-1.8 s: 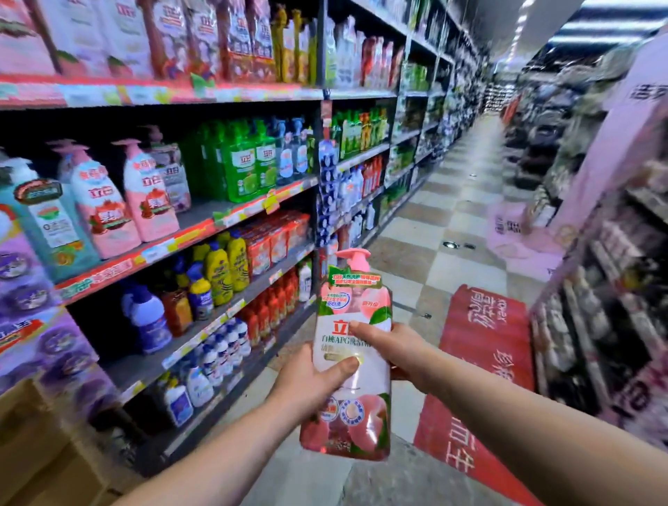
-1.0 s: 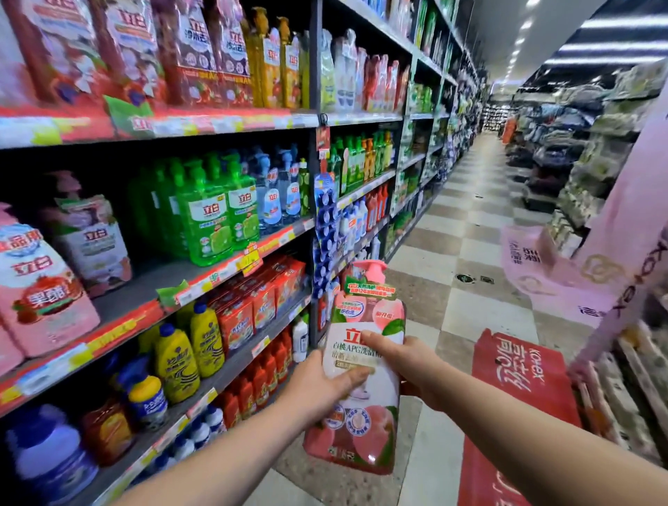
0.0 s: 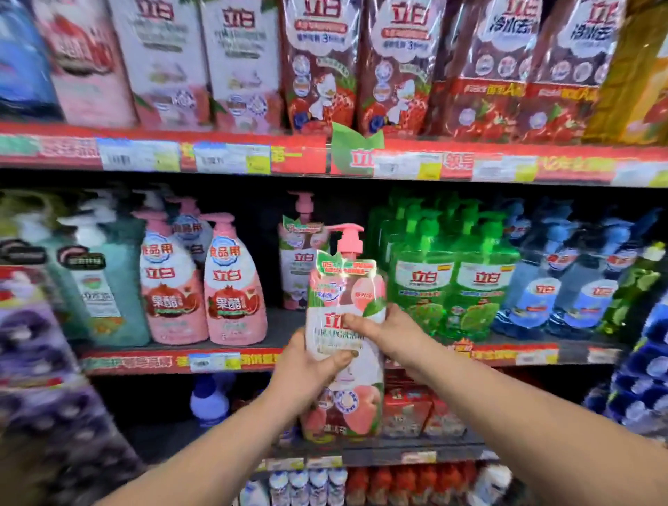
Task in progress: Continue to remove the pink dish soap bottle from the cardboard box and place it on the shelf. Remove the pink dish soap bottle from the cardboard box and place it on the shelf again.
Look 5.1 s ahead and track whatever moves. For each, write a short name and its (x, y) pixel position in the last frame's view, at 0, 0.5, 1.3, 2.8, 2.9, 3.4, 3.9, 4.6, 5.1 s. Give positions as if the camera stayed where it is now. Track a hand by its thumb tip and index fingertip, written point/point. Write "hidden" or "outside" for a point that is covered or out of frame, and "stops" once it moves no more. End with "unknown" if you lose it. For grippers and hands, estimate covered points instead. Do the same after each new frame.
pink peach dish soap pump bottle: (345, 344) (305, 276) (304, 287) stops
left hand: (353, 355)/(337, 334) (305, 297)/(291, 274) (260, 266)/(257, 234) (178, 435)/(156, 384) (128, 470)/(107, 411) unknown
right hand: (341, 321)/(350, 312) (302, 284)/(318, 258) (303, 293)/(318, 267) (256, 413)/(257, 347) (215, 437)/(217, 366) outside unknown

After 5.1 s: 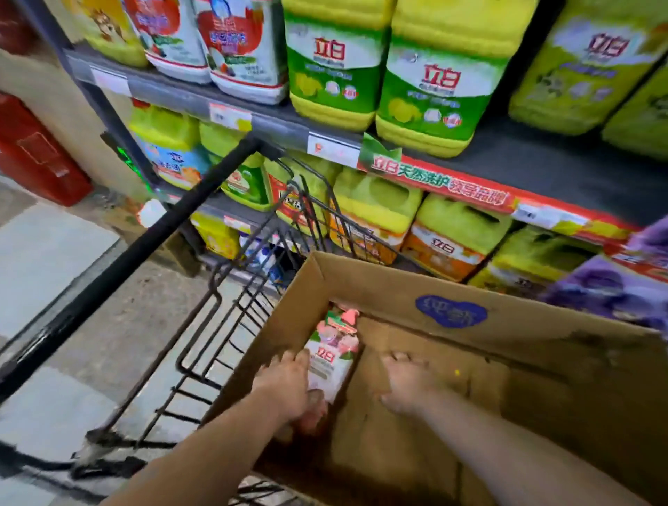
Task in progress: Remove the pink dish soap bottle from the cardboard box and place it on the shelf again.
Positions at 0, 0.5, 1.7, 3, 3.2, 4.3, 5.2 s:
pink peach dish soap pump bottle: (328, 367) (325, 366) (332, 390) outside hidden hidden outside
left hand: (323, 386)/(303, 351) (328, 367)/(310, 350) (336, 383)/(327, 366) outside unknown
right hand: (374, 393)/(379, 351) (333, 361)/(353, 357) (340, 364)/(347, 368) outside unknown

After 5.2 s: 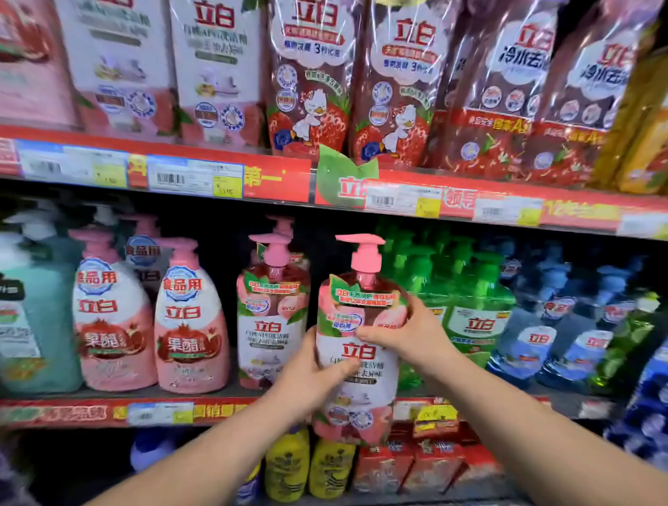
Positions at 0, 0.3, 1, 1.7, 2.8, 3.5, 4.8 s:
pink peach dish soap pump bottle: (271, 323) (279, 333) (265, 328) (268, 327) (266, 326) (255, 310) (255, 310)
pink peach dish soap pump bottle: (358, 353) (349, 337) (332, 321) (332, 320) (330, 319) (338, 321) (339, 326)
left hand: (357, 362)/(340, 332) (315, 292)/(286, 262) (291, 287)/(273, 246) (292, 286)/(277, 244) (295, 287)/(277, 245) (360, 283)/(346, 242) (359, 299)/(348, 273)
right hand: (353, 337)/(375, 301) (340, 330)/(364, 291) (327, 317)/(349, 285) (327, 311)/(352, 285) (327, 299)/(341, 270) (408, 268)/(437, 260) (471, 282)/(496, 282)

